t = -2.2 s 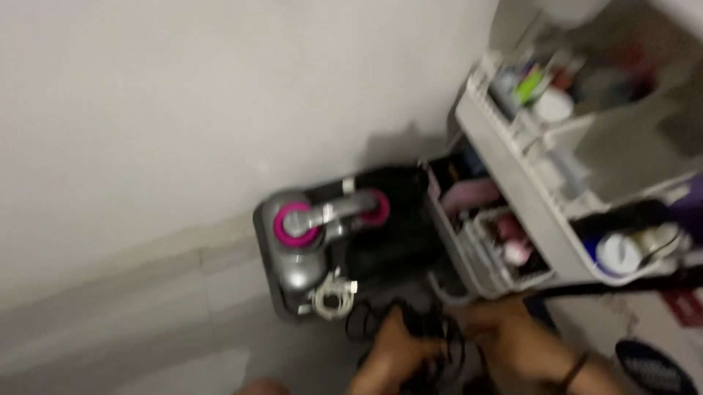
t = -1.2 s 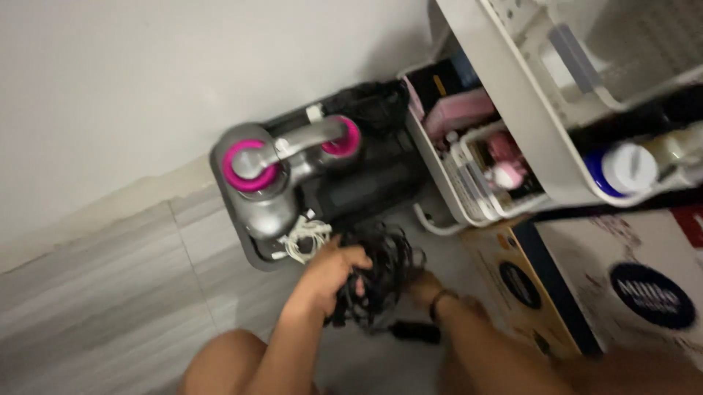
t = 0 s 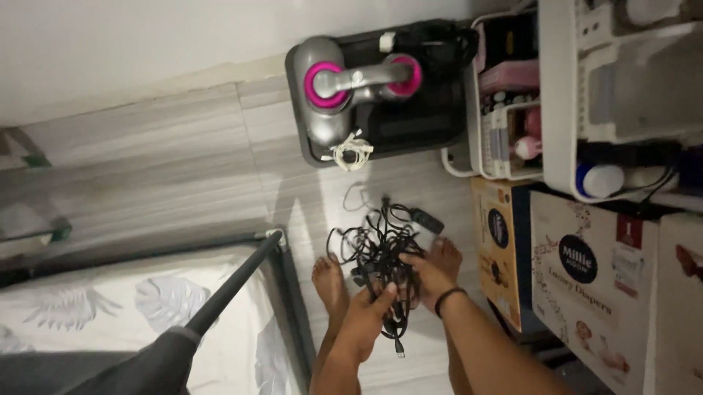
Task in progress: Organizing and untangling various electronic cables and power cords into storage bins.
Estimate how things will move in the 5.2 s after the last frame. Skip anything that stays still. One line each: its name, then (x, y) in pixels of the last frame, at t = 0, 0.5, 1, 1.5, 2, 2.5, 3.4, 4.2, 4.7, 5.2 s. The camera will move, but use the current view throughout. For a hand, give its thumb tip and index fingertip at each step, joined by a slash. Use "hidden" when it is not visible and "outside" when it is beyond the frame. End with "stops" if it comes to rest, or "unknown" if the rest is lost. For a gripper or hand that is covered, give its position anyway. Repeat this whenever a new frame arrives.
black charger with tangled cord: (400, 230) (435, 239) hidden hidden hidden hidden hidden hidden hidden hidden
black power brick with thin cable: (376, 274) (288, 311) outside outside hidden hidden hidden hidden hidden hidden
black AC power cord: (379, 280) (283, 293) (317, 391) outside hidden hidden hidden hidden hidden hidden
black VGA cable with blue connectors: (380, 269) (286, 299) outside outside hidden hidden hidden hidden hidden hidden
left hand: (389, 283)/(394, 291) (289, 323)/(307, 322) outside unknown
right hand: (406, 256)/(437, 242) (465, 258)/(464, 257) outside outside unknown

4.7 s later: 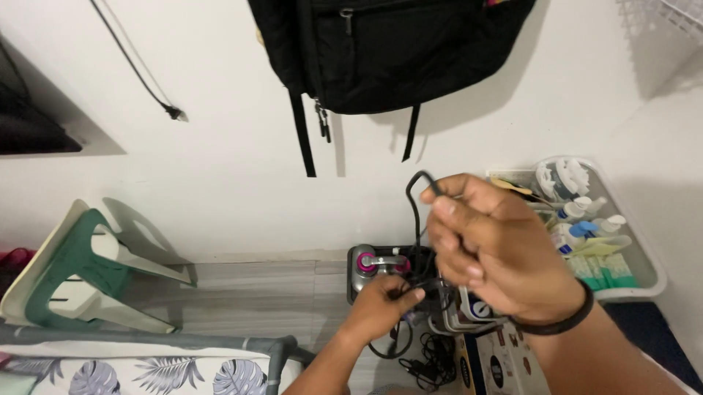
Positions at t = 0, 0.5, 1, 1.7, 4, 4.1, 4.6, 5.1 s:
black power brick with thin cable: (406, 302) (388, 284) (367, 321) (353, 311) (367, 350) (380, 371) (374, 333) (409, 309)
black AC power cord: (395, 324) (387, 311) (402, 264) (365, 247) (355, 259) (372, 253) (406, 200) (267, 206)
black VGA cable with blue connectors: (415, 258) (448, 312) (417, 308) (397, 279) (461, 244) (435, 255) (393, 297) (407, 281)
left hand: (420, 294)/(404, 294) (414, 278)/(390, 288) (410, 225)/(394, 250) (364, 227)/(364, 264) (350, 261)/(320, 288) (362, 244)/(341, 274) (408, 212)/(423, 221) (226, 203)/(213, 200)
right hand: (447, 200)/(429, 204) (531, 240)/(519, 213) (434, 290)/(429, 274) (419, 273)/(413, 272) (609, 136)/(590, 150) (578, 166)/(562, 174) (388, 302)/(381, 268) (424, 291)/(424, 284)

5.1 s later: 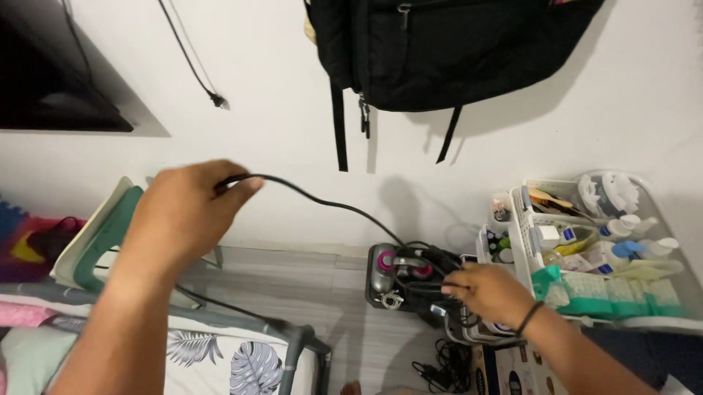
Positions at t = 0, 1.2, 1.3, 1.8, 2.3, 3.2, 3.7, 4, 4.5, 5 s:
black power brick with thin cable: (431, 307) (449, 282) (440, 272) (416, 225) (388, 185) (366, 199) (345, 274) (354, 289) (386, 343) (402, 342)
black AC power cord: (302, 193) (496, 218) (485, 219) (566, 194) (590, 192) (575, 195) (468, 165) (423, 171) (384, 256) (423, 238)
black VGA cable with blue connectors: (431, 280) (488, 306) (483, 303) (478, 312) (364, 297) (317, 258) (368, 323) hidden hidden hidden
left hand: (268, 186)/(255, 183) (443, 309)/(427, 284) (447, 304)/(428, 274) (417, 244)/(406, 244) (372, 207)/(337, 219) (341, 214)/(310, 229) (326, 315)/(318, 331) unknown
right hand: (447, 291)/(448, 285) (507, 221)/(498, 245) (510, 233)/(500, 257) (604, 237)/(578, 243) (620, 236)/(592, 248) (609, 218)/(580, 217) (496, 166)/(483, 164) (465, 191)/(465, 189) (478, 252)/(472, 258) (456, 237)/(451, 227)

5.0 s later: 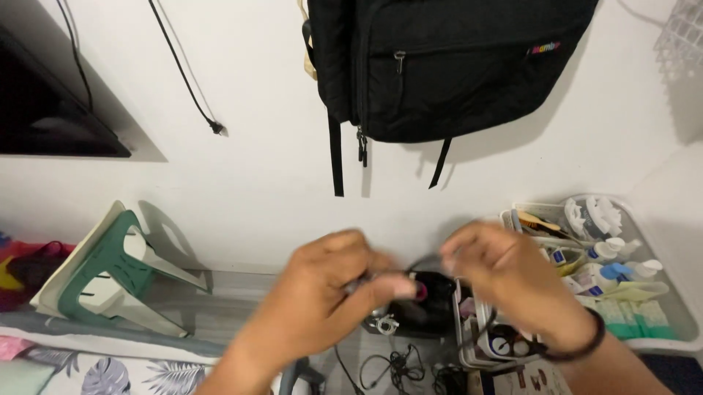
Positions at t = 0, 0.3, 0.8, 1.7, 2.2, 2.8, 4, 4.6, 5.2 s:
black power brick with thin cable: (404, 368) (416, 369) (407, 361) (439, 306) (423, 320) (409, 332) (410, 299) (408, 334) outside
black AC power cord: (423, 263) (371, 285) (384, 292) (453, 222) (534, 288) (456, 302) (497, 282) (489, 352) outside
black VGA cable with blue connectors: hidden hidden hidden hidden hidden (373, 358) (361, 387) (372, 382) (386, 366)
left hand: (401, 290)/(395, 271) (321, 298)/(310, 308) (400, 286)/(382, 303) (374, 308)/(379, 323) (384, 346)/(379, 350) (471, 255)/(461, 286) (420, 330)/(408, 288) (408, 353)/(394, 335) outside
right hand: (454, 262)/(449, 252) (508, 228)/(501, 222) (476, 266)/(467, 271) (508, 209)/(494, 223) (562, 359)/(531, 338) (389, 373)/(385, 325) (407, 292)/(384, 263) (456, 359)/(448, 322) outside/(448, 385)

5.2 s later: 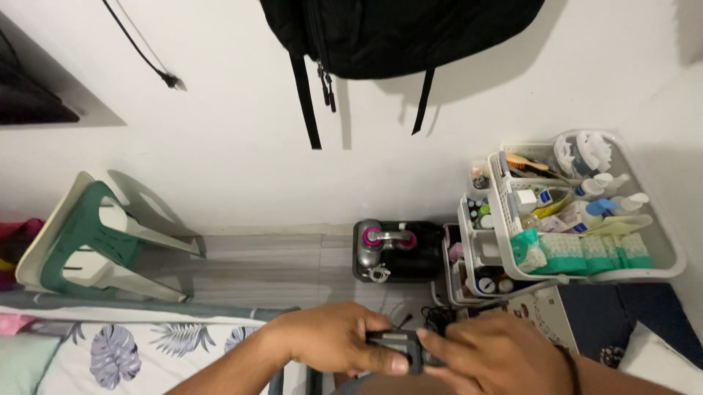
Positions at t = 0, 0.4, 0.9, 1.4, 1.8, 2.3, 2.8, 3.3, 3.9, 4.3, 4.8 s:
black power brick with thin cable: (393, 349) (393, 329) (341, 207) (221, 72) (186, 256) (371, 339) (382, 269) (394, 252) (396, 271) (392, 319) (381, 298)
black AC power cord: (433, 353) (488, 322) (427, 340) (396, 334) (358, 326) stops
black VGA cable with blue connectors: (359, 323) (368, 312) (380, 295) (376, 285) (382, 245) (402, 240) (411, 232) (402, 201) (383, 211) (371, 210) (389, 228)
left hand: (404, 369)/(378, 369) (393, 337)/(378, 344) (342, 206)/(367, 212) (184, 58)/(258, 54) (180, 246)/(199, 246) (370, 334)/(366, 340) (396, 253)/(401, 240) (384, 209)/(401, 212) (344, 203)/(357, 221) (330, 186)/(350, 188) (337, 239)/(356, 244)
right hand: (441, 374)/(427, 334) (500, 342)/(493, 310) (476, 343)/(475, 327) (381, 306)/(390, 284) (408, 268)/(406, 268) (437, 239)/(425, 245) (448, 204)/(432, 225) (402, 240)/(397, 221) (406, 234)/(407, 235) (406, 255)/(402, 234) (476, 185)/(429, 170)

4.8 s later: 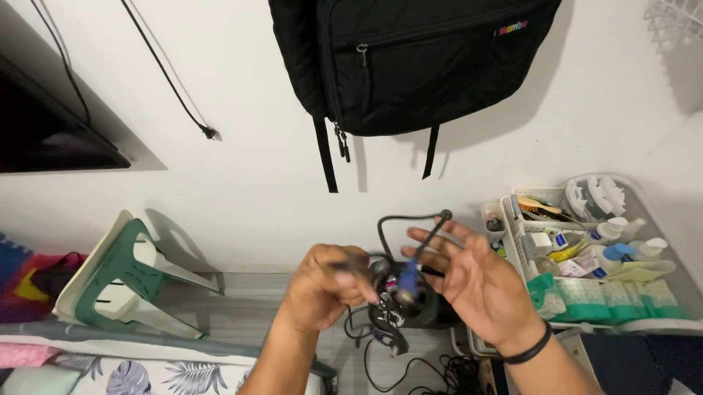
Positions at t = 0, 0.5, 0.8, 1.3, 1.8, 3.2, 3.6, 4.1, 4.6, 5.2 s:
black power brick with thin cable: (393, 342) (384, 354) (388, 347) (373, 372) (390, 368) (379, 363) (388, 358) (384, 355) (380, 352) hidden
black VGA cable with blue connectors: (401, 274) (397, 267) (393, 272) (423, 275) (388, 280) (389, 281) (397, 283) (413, 282) (455, 286) (460, 311)
left hand: (352, 283)/(370, 289) (351, 283)/(345, 296) (320, 285)/(310, 303) (394, 307)/(364, 318) (338, 238)/(306, 263) (342, 235)/(349, 254) (363, 261)/(363, 260) (402, 286)/(391, 269) (357, 283)/(347, 254) (447, 352)/(457, 324)
right hand: (481, 236)/(439, 220) (477, 191)/(470, 177) (520, 183)/(511, 172) (476, 210)/(486, 201) (452, 240)/(443, 200) (472, 258)/(467, 290) (472, 253)/(459, 278) (483, 248)/(470, 272) (548, 233)/(559, 280) (484, 239)/(499, 267)

